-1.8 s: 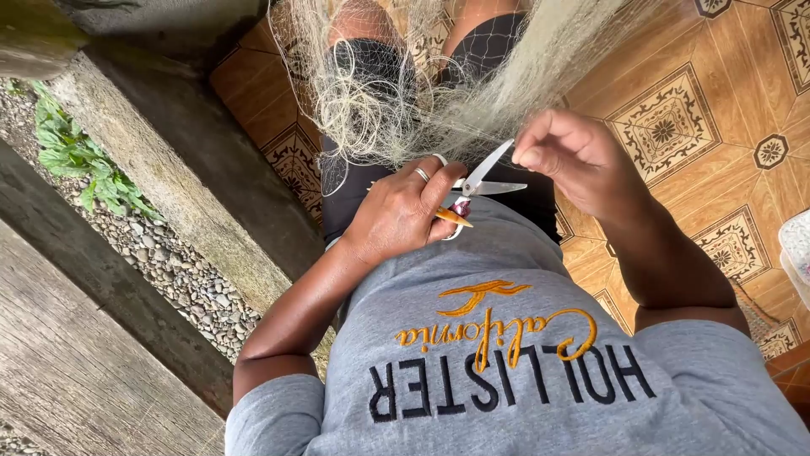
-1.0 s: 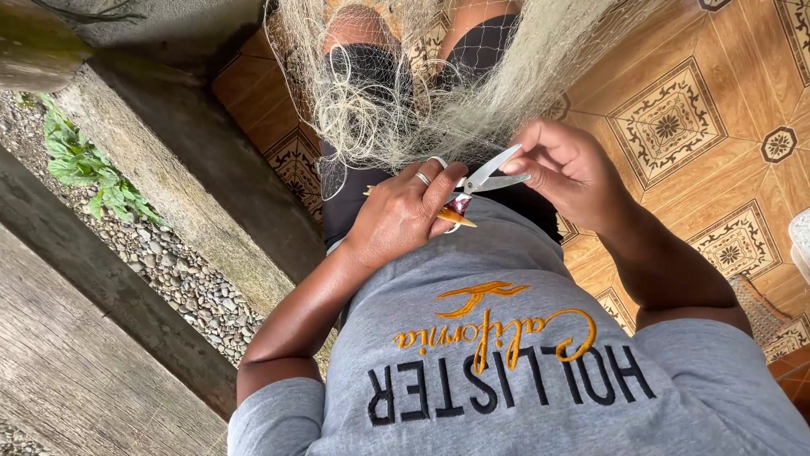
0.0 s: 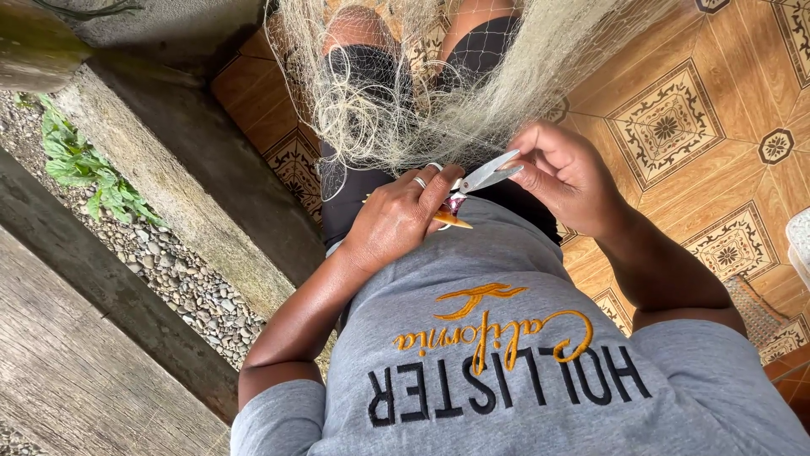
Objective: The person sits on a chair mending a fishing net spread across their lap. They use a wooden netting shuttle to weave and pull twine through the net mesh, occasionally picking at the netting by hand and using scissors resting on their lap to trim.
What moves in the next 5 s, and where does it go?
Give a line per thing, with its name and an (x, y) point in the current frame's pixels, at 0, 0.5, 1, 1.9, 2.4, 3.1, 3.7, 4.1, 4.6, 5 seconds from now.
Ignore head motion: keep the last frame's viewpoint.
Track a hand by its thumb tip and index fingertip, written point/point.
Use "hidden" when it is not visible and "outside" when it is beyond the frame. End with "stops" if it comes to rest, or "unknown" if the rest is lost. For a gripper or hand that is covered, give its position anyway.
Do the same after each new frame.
scissors with white and purple handles: (464, 186) (465, 185) (463, 187) (466, 189) (463, 188) (465, 190) (449, 178) (480, 162) (491, 164) (488, 162)
wooden netting shuttle: (440, 215) (441, 217) (438, 219) (438, 217) (438, 219) (442, 221) (420, 215) (436, 190) (446, 195) (447, 189)
left hand: (458, 207)/(460, 168) (454, 208)/(459, 174) (450, 210)/(458, 177) (456, 208)/(455, 173) (454, 206)/(453, 175) (447, 209)/(454, 177) (441, 202)/(445, 167) (479, 182)/(484, 153) (474, 184)/(487, 146) (482, 180)/(493, 146)

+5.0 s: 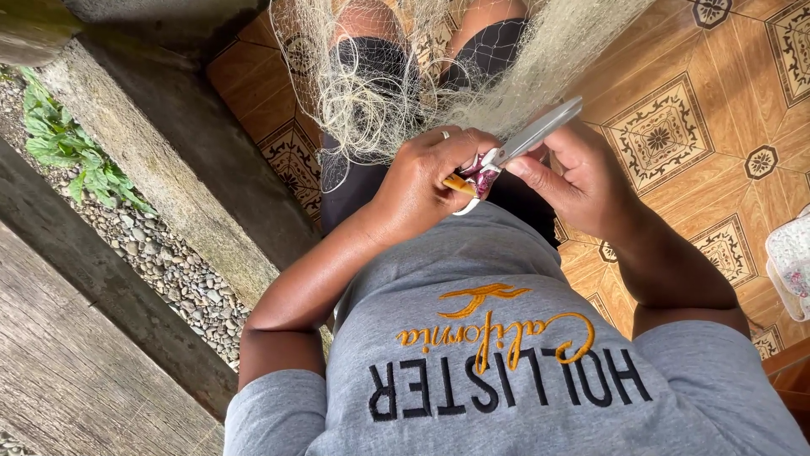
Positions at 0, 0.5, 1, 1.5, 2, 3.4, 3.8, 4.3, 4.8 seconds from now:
scissors with white and purple handles: (496, 157) (491, 152) (479, 122) (468, 100) (451, 89) (464, 96) (445, 115) (448, 151) (456, 132)
wooden netting shuttle: (453, 182) (448, 172) (439, 148) (428, 136) (414, 133) (428, 135) (414, 147) (420, 172) (426, 164)
pale nylon fishing net: (471, 86) (472, 86) (469, 82) (462, 76) (443, 56) (459, 55) (476, 17) (502, 10) (452, 23)
left hand: (489, 175)/(503, 141) (505, 182)/(493, 158) (488, 155)/(489, 143) (489, 134)/(483, 104) (479, 121)/(454, 75) (485, 126)/(479, 111) (476, 126)/(474, 119) (471, 168)/(468, 158) (489, 168)/(484, 155)
right hand: (515, 164)/(514, 157) (509, 160)/(514, 158) (510, 143)/(507, 141) (560, 102)/(516, 61) (596, 101)/(514, 16) (490, 133)/(489, 78) (482, 127)/(494, 108) (486, 170)/(479, 178) (511, 169)/(501, 148)

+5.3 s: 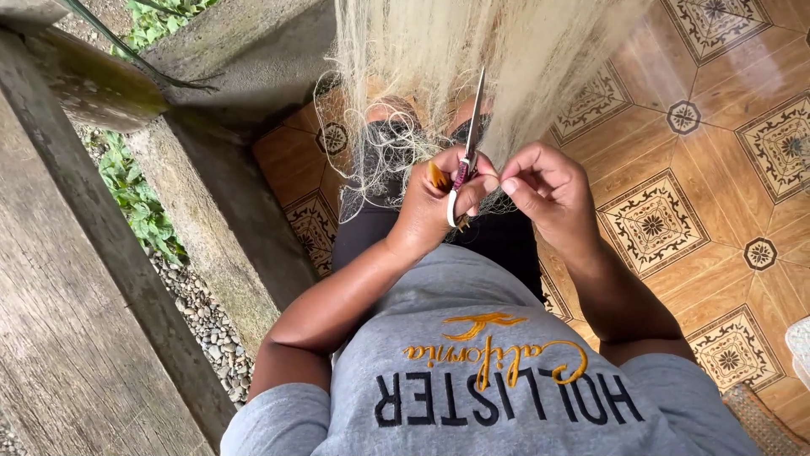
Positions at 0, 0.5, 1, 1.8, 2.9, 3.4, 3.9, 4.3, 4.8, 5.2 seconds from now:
scissors with white and purple handles: (466, 161) (453, 205) (481, 208) (483, 205) (480, 209) (438, 248) (461, 229) (464, 230) (460, 219) (460, 219)
wooden netting shuttle: (439, 180) (437, 228) (461, 233) (466, 230) (466, 233) (418, 239) (451, 226) (452, 224) (435, 187) (464, 181)
pale nylon fishing net: (462, 95) (469, 117) (472, 122) (475, 120) (476, 122) (473, 143) (475, 138) (479, 139) (474, 136) (477, 128)
left hand: (493, 186)/(489, 174) (477, 221)/(464, 193) (483, 224)/(472, 200) (488, 221)/(476, 194) (472, 219)/(471, 203) (421, 262)/(429, 243) (440, 231)/(449, 228) (447, 236)/(449, 228) (464, 189)/(467, 182) (488, 169)/(487, 160)
right hand: (506, 186)/(504, 180) (525, 168)/(526, 168) (512, 192)/(520, 190) (508, 202)/(522, 202) (514, 198)/(527, 197) (570, 114)/(581, 107) (564, 184)/(569, 182) (549, 191)/(551, 192) (539, 211)/(541, 212) (523, 218)/(523, 217)

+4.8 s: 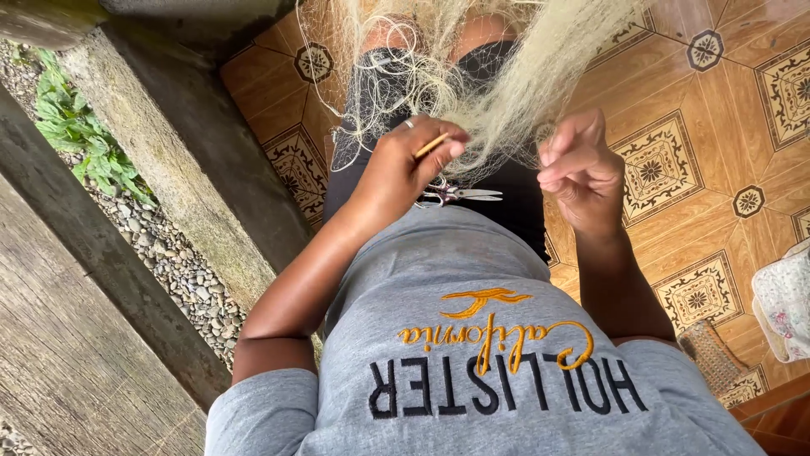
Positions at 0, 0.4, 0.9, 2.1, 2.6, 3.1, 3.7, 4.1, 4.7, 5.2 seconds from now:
wooden netting shuttle: (428, 147) (462, 140) (419, 126) (385, 160) (389, 157) (393, 153) (399, 153) (390, 155) (388, 161) (392, 161)
pale nylon fishing net: (475, 86) (480, 77) (478, 89) (463, 98) (459, 105) stops
left hand: (462, 150)/(465, 141) (490, 128)/(489, 116) (450, 118)/(443, 132) (405, 138)/(417, 148) (408, 131)/(414, 137) (413, 123)/(419, 132) (417, 124)/(425, 132) (406, 123)/(413, 131) (408, 133)/(414, 141) (413, 134)/(417, 142)
right hand: (543, 177)/(545, 178) (525, 185)/(525, 183) (538, 163)/(549, 151) (523, 132)/(507, 126) (526, 127)/(515, 128) (524, 112)/(489, 108) (516, 113)/(510, 111) (521, 105)/(517, 101) (518, 120)/(488, 91) (496, 130)/(494, 108)

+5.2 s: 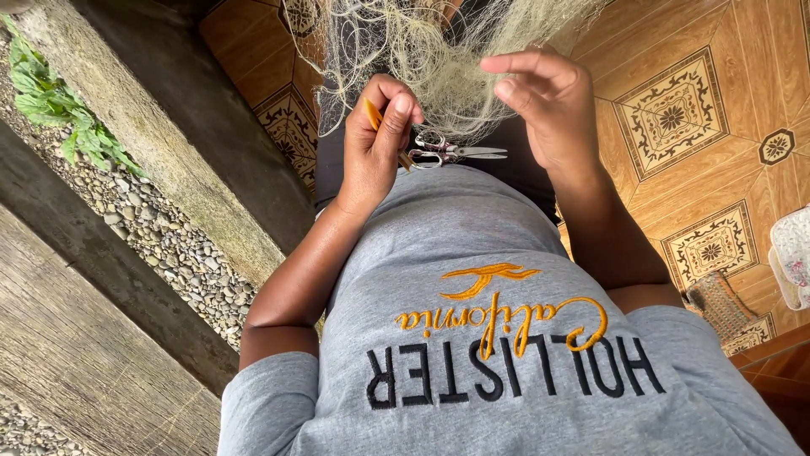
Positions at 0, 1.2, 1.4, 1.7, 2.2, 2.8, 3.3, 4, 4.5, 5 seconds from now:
wooden netting shuttle: (383, 130) (385, 122) (383, 121) (385, 123) (384, 124) (383, 128) (382, 128) (380, 145) (440, 150) (457, 113)
pale nylon fishing net: (456, 66) (456, 52) (454, 50) (455, 50) (453, 49) (456, 51) (457, 54) (462, 54) (470, 53) (471, 53)
left hand: (405, 99)/(410, 108) (414, 104)/(419, 115) (411, 103)/(416, 114) (413, 103)/(422, 121) (415, 103)/(423, 121) (415, 106)/(424, 122) (406, 104)/(418, 120) (378, 108)/(385, 102) (433, 152)/(450, 103) (432, 126)/(442, 107)
right hand: (497, 90)/(494, 65) (502, 81)/(481, 71) (502, 76)/(482, 66) (503, 71)/(479, 59) (496, 75)/(476, 67) (501, 67)/(484, 61) (486, 89)/(482, 83) (525, 100)/(510, 96) (516, 104)/(504, 84) (515, 103)/(496, 84)

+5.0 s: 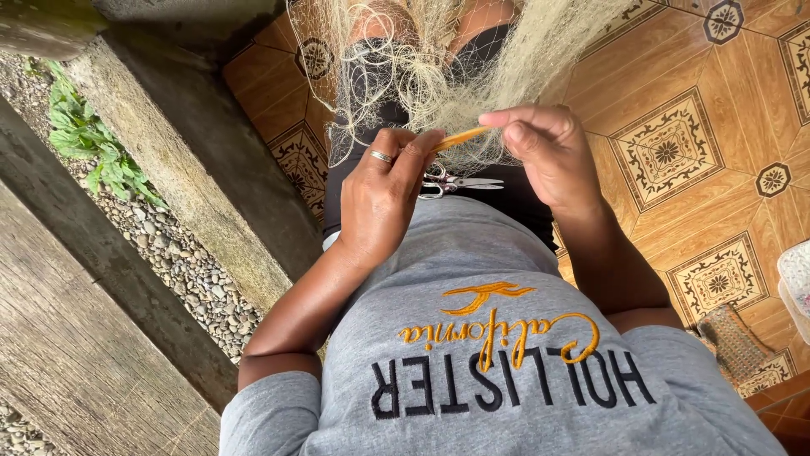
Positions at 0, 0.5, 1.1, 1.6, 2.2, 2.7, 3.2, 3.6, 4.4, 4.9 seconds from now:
wooden netting shuttle: (453, 139) (451, 137) (458, 143) (463, 139) (478, 135) (487, 136) (534, 124) (521, 60) hidden hidden
pale nylon fishing net: (466, 86) (464, 85) (465, 84) (463, 82) (458, 80) (459, 81) (408, 63) (481, 142) (471, 102) (465, 97)
left hand: (431, 151)/(440, 134) (431, 147)/(438, 130) (439, 150)/(449, 134) (445, 150)/(453, 124) (461, 148)/(459, 128) (472, 141)/(481, 128) (519, 126)/(530, 115) (519, 58)/(523, 37) unknown
right hand: (508, 131)/(489, 114) (495, 132)/(483, 115) (505, 130)/(478, 118) (495, 135)/(471, 124) (481, 145)/(472, 162) (475, 150)/(464, 153) (496, 120)/(489, 110) (499, 125)/(491, 135) (511, 134)/(490, 126) (506, 149)/(493, 134)

